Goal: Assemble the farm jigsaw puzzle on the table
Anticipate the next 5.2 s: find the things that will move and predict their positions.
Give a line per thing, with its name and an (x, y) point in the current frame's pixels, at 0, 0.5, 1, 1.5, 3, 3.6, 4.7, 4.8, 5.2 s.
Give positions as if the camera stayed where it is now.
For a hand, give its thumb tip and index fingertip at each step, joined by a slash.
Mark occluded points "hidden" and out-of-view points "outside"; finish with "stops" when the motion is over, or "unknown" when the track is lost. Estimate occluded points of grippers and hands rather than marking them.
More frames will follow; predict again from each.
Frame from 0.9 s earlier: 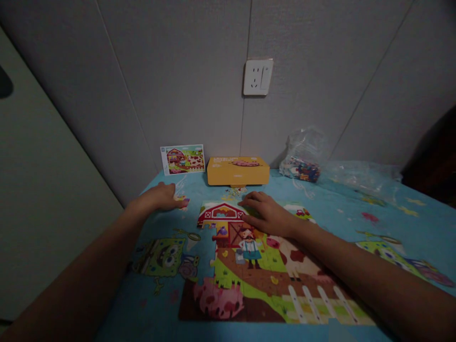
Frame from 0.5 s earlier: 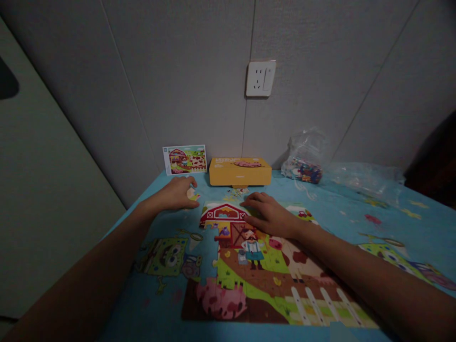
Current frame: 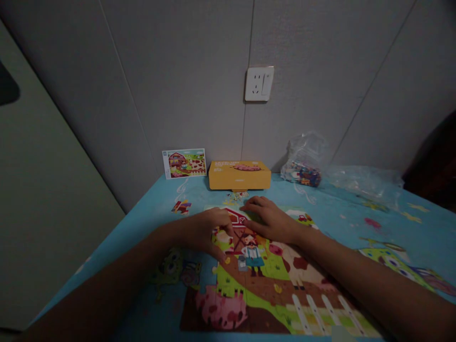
white and yellow puzzle piece: (199, 215) (208, 238) (208, 248) (207, 247) (208, 263) stops
red and purple puzzle piece: (181, 206) (181, 206) (181, 206) (181, 206) (181, 206) (180, 207) (209, 234) stops
left hand: (227, 266)/(230, 243) (199, 257)/(211, 244) (201, 255)/(214, 245) (204, 254)/(211, 245) (200, 289)/(204, 285) (188, 210)/(187, 195) (212, 241)/(218, 229) (211, 245)/(217, 234) (213, 249)/(217, 241)

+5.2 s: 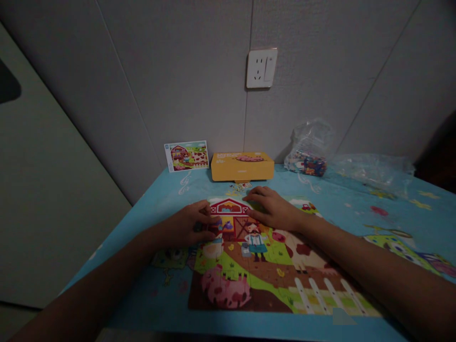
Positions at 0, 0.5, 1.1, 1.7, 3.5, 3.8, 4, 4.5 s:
empty clear plastic bag: (372, 173) (372, 173) (372, 173) (372, 173) hidden hidden hidden (222, 146)
farm jigsaw puzzle: (268, 250) (268, 250) (268, 250) (268, 250) (267, 238) (259, 240) (273, 241) (397, 237)
left hand: (217, 238)/(221, 230) (217, 224)/(216, 220) (213, 218)/(214, 220) (213, 233)/(219, 227) unknown
right hand: (247, 211)/(243, 202) (247, 211)/(243, 202) (247, 211)/(244, 201) (263, 195)/(257, 193) (200, 266)/(189, 235) (192, 294)/(189, 232) (222, 292)/(216, 244) (355, 277)/(337, 219)

